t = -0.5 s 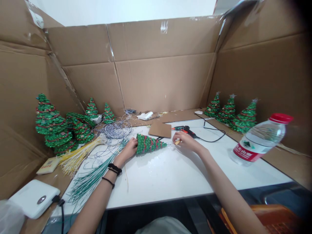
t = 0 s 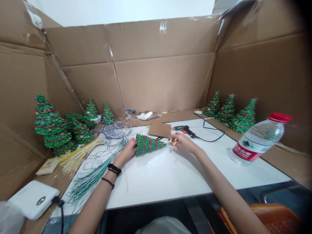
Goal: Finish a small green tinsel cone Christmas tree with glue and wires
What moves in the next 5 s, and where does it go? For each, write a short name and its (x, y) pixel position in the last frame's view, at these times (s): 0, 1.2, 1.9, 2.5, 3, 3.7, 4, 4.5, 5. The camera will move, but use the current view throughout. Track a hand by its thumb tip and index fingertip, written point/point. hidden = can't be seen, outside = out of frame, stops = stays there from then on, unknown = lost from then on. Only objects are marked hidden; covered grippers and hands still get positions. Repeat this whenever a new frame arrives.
left hand: (138, 146)/(139, 150) (138, 146)/(139, 149) (138, 146)/(138, 150) (138, 147)/(139, 150) (137, 147)/(138, 149) (136, 141)/(136, 143) (135, 140)/(135, 144) (131, 145)/(130, 147) (135, 146)/(133, 148)

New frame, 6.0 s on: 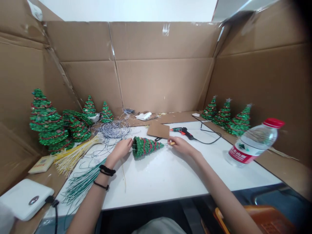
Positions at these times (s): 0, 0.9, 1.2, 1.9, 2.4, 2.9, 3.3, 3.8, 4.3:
black and orange hot glue gun: (184, 131) (184, 131) (184, 131) (184, 131) (180, 129) (183, 130) (170, 131) (170, 135) (170, 136)
wooden-handled craft tool: (172, 143) (168, 142) (165, 141) (165, 147) (180, 134) (185, 133) (181, 135) stops
left hand: (133, 141)/(131, 146) (134, 146)/(135, 149) stops
right hand: (172, 144)/(168, 144) (166, 142)/(168, 145) (165, 144)/(165, 144) (167, 147)/(164, 147) (180, 131)/(181, 131) (183, 132)/(187, 132) (174, 135)/(175, 132) (175, 139)/(174, 134) (175, 140)/(174, 136)

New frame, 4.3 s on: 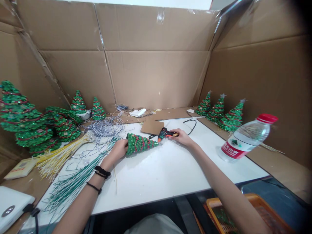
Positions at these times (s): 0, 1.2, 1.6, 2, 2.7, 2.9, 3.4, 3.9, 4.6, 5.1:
black and orange hot glue gun: (165, 133) (166, 132) (177, 126) (178, 127) stops
wooden-handled craft tool: (175, 135) (176, 133) (181, 129) (181, 129) (166, 138) (166, 141) (164, 143) (162, 143) stops
right hand: (169, 137)/(168, 133) (171, 135)/(170, 131) (176, 130)/(179, 128) (177, 130)/(181, 127) (161, 140)/(162, 141) (160, 142)/(161, 143) (158, 142)/(159, 144) (156, 142)/(157, 144) (156, 141)/(158, 143) (156, 144)/(153, 143)

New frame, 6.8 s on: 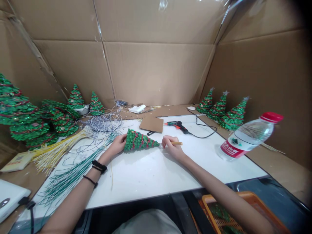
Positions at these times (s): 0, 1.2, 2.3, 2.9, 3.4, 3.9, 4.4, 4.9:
wooden-handled craft tool: (176, 144) (167, 150) (169, 149) (170, 150) (167, 147) (165, 149) (169, 143) (170, 141)
left hand: (129, 141)/(133, 139) (129, 141)/(132, 141) (138, 139)/(138, 131) (136, 138)/(139, 134) (136, 138)/(139, 134) (139, 140)/(139, 134) (141, 142)/(139, 134) (150, 146)/(154, 141)
right hand: (164, 136)/(165, 148) (157, 140)/(158, 150) (161, 139)/(160, 150) (161, 140)/(161, 151) (158, 138)/(159, 149) (156, 139)/(158, 149) (159, 137)/(158, 145) (160, 135)/(160, 140)

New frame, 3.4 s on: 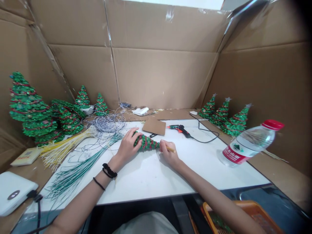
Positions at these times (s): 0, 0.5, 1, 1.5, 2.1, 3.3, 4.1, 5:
small green tinsel cone tree: (145, 143) (145, 142) (145, 142) (140, 142) (140, 142) (137, 137) (135, 139) (133, 139)
wooden-handled craft tool: (170, 150) (168, 151) (172, 145) (173, 143) (179, 143) (175, 146) (170, 145) (146, 143)
left hand: (140, 139)/(143, 136) (142, 141)/(143, 135) (144, 143)/(142, 135) (153, 147)/(157, 143) (153, 146)/(155, 142) (139, 135)/(136, 127) (133, 132)/(132, 125) (132, 132)/(130, 126)
right hand: (161, 140)/(162, 151) (159, 141)/(161, 151) (162, 139)/(161, 146) (163, 137)/(163, 142) (168, 135)/(167, 142) (164, 136)/(159, 142) (160, 133)/(155, 139) (139, 133)/(138, 135)

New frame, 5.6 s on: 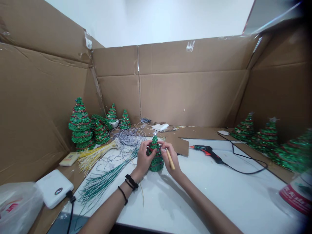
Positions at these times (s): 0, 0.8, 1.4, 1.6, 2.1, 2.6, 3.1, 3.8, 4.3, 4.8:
small green tinsel cone tree: (156, 157) (158, 159) (157, 160) (158, 159) (163, 162) stops
wooden-handled craft tool: (170, 159) (170, 160) (169, 161) (170, 160) (176, 156) stops
left hand: (155, 148)/(153, 142) (158, 152)/(155, 145) (157, 153)/(155, 146) (157, 152)/(154, 145) (164, 156)/(162, 147) (162, 157)/(163, 146) (162, 157)/(160, 149) (161, 158)/(155, 149) (161, 157)/(162, 151) (162, 157)/(162, 152)
right hand: (163, 149)/(161, 150) (160, 152)/(165, 151) (160, 152)/(164, 152) (159, 152)/(165, 151) (167, 147)/(170, 151) stops

